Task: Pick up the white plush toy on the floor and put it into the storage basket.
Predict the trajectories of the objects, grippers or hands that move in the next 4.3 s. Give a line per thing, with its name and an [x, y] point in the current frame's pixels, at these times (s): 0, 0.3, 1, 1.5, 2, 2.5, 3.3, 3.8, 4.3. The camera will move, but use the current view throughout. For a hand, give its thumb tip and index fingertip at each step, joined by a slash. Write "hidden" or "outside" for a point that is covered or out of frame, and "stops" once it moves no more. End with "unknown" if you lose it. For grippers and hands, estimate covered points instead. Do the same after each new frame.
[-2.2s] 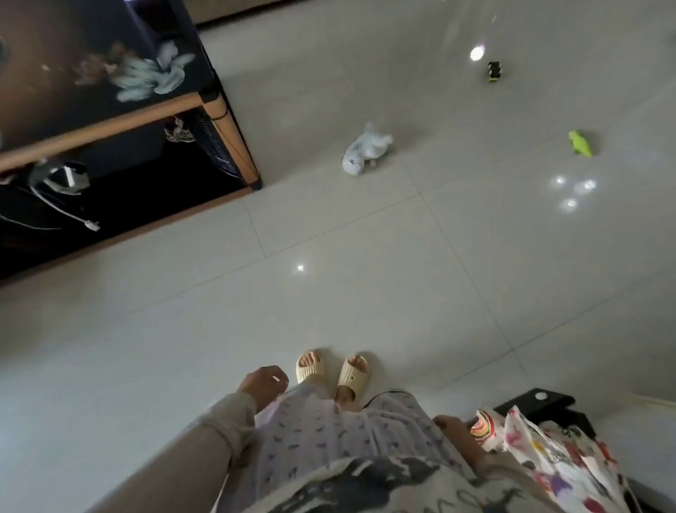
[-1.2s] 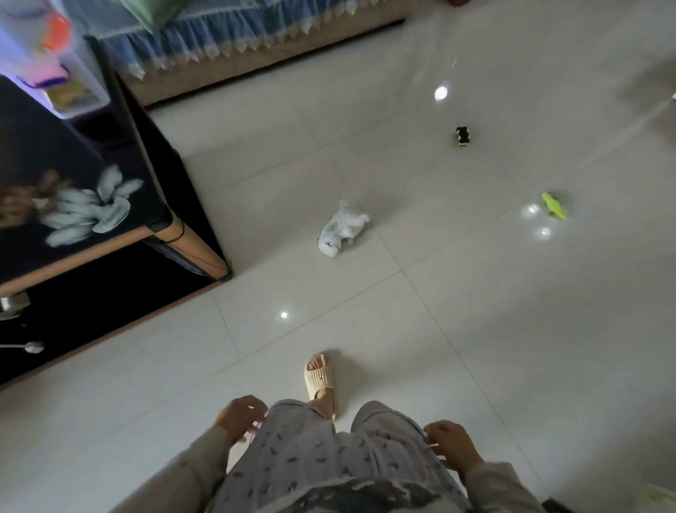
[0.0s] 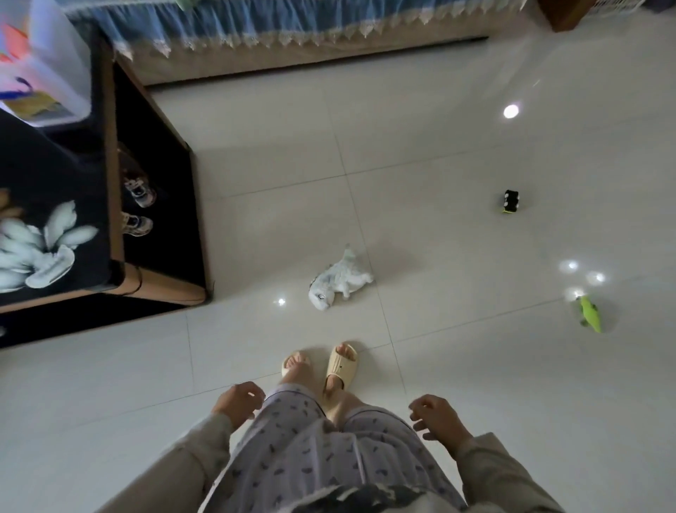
white plush dinosaur: [340, 279] [340, 279] [340, 279] [340, 283] [341, 299] [352, 318] [531, 290] [613, 227] outside
left hand: [253, 400]/[263, 404] [269, 357]/[279, 359] [311, 285]/[310, 291] [313, 287]/[313, 290] [289, 283]/[296, 280] [288, 296]/[295, 285] [499, 244]/[481, 236] [573, 189]/[559, 187] outside/[672, 120]
right hand: [416, 409]/[410, 413] [417, 368]/[411, 365] [364, 275]/[370, 274] [367, 277]/[365, 287] [376, 324]/[388, 320] [421, 342]/[398, 344] [584, 339]/[564, 340] outside/[642, 275] outside

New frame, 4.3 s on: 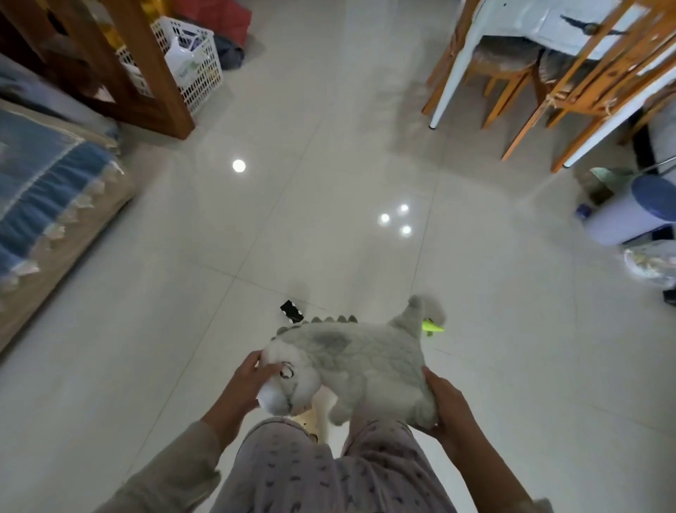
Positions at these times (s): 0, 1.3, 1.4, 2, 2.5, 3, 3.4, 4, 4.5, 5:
white plush dinosaur: [351, 368] [335, 88] [331, 74] [305, 21] outside outside outside outside [166, 56] [169, 62]
left hand: [283, 367]/[281, 358] [295, 87]/[295, 88] [292, 72]/[291, 74] [272, 16]/[271, 20] outside outside outside outside [154, 68]/[154, 76] [158, 58]/[154, 66]
right hand: [418, 370]/[409, 382] [370, 84]/[370, 95] [367, 65]/[365, 77] [333, 17]/[335, 26] outside outside outside outside [176, 42]/[181, 50] [186, 42]/[190, 48]

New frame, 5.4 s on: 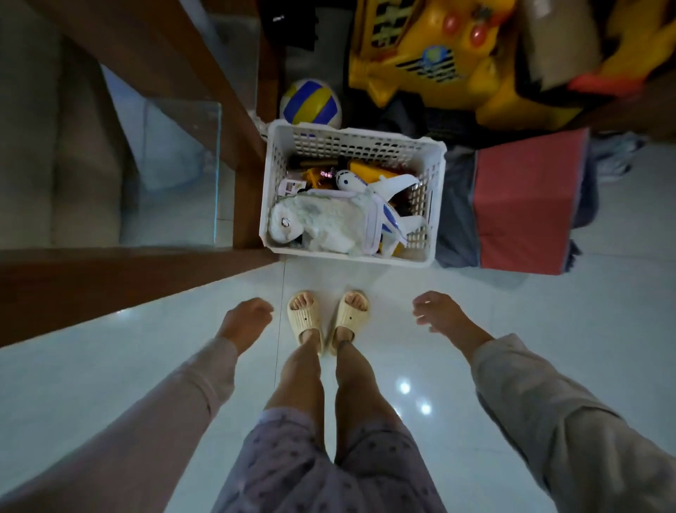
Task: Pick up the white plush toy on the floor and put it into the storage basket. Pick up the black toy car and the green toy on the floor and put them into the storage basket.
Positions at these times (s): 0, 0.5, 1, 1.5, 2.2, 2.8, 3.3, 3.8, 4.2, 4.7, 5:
left hand: [268, 313]/[273, 312] [187, 425]/[199, 425] [179, 445]/[190, 449] outside outside outside outside outside outside outside outside
right hand: [417, 309]/[413, 309] [439, 403]/[433, 400] [416, 368]/[418, 378] [359, 350]/[366, 357] [176, 504]/[179, 508] outside outside outside outside outside outside

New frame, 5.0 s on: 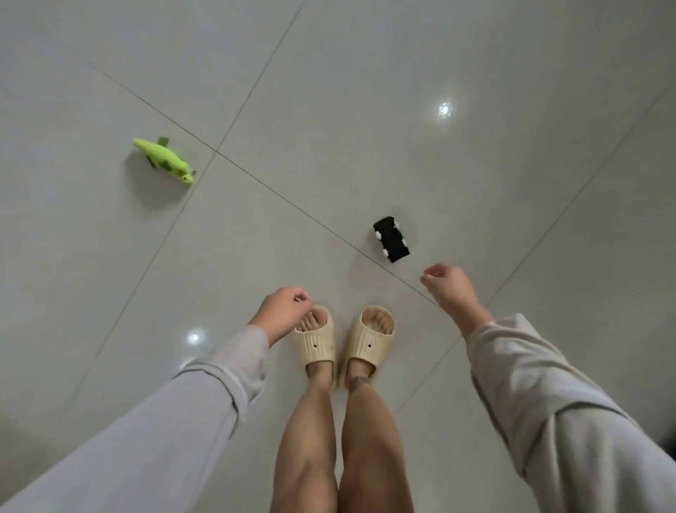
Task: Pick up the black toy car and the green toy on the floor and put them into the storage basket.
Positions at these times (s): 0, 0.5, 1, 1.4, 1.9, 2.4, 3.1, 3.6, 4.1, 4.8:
black toy car: [391, 239] [387, 232] [396, 321] outside outside outside outside [26, 5] [223, 129] [182, 119]
green toy dinosaur: [165, 160] [165, 160] [165, 160] [165, 160] [165, 160] [165, 160] [165, 160] [165, 160] [165, 160] [88, 170]
left hand: [308, 305]/[315, 309] [311, 277]/[316, 278] [260, 333]/[269, 337] outside outside outside outside outside [129, 156]/[139, 164] [87, 170]/[94, 183]
right hand: [423, 281]/[422, 279] [381, 246]/[399, 221] [379, 339]/[393, 310] outside outside unknown

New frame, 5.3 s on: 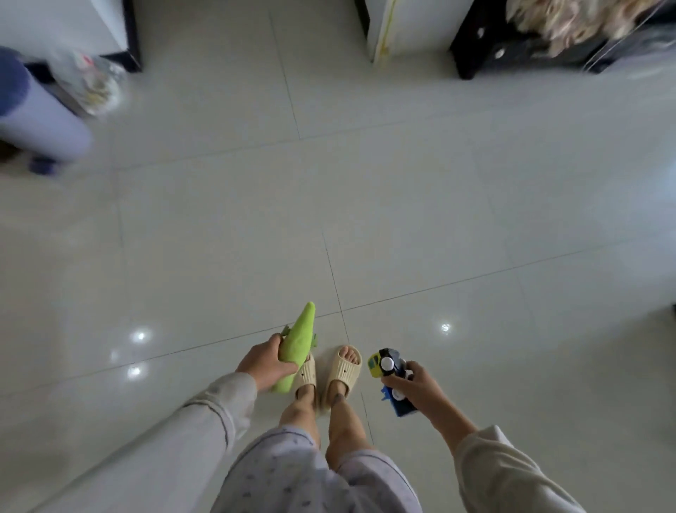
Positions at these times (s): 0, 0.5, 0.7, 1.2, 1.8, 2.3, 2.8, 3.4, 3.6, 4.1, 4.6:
black toy car: [393, 381] [413, 411] [409, 389] [382, 361] outside outside outside outside outside outside outside
green toy dinosaur: [297, 346] [203, 439] [185, 464] outside outside outside outside outside outside outside outside
left hand: [296, 365]/[284, 346] [214, 464]/[194, 449] [199, 482]/[182, 473] outside outside outside outside outside outside outside outside
right hand: [381, 382]/[394, 373] [401, 412]/[410, 414] [398, 397]/[408, 398] [387, 366]/[395, 358] outside outside outside outside outside outside outside

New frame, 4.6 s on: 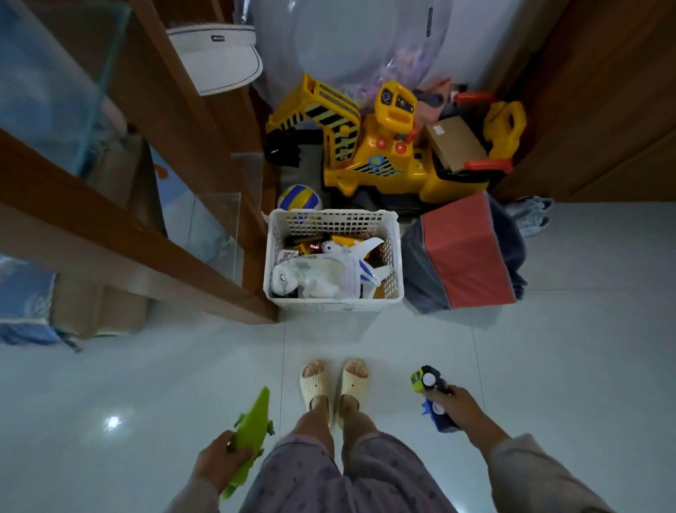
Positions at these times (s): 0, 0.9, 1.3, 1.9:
black toy car: [436, 398] [365, 281] [355, 279] [350, 278]
green toy dinosaur: [249, 437] [308, 284] [307, 290] [305, 289]
left hand: [251, 451]/[240, 448] [301, 289]/[301, 279] [293, 289]/[299, 286] [296, 297]/[297, 286]
right hand: [421, 395]/[432, 409] [363, 282]/[363, 287] [353, 280]/[358, 284] [354, 290]/[357, 289]

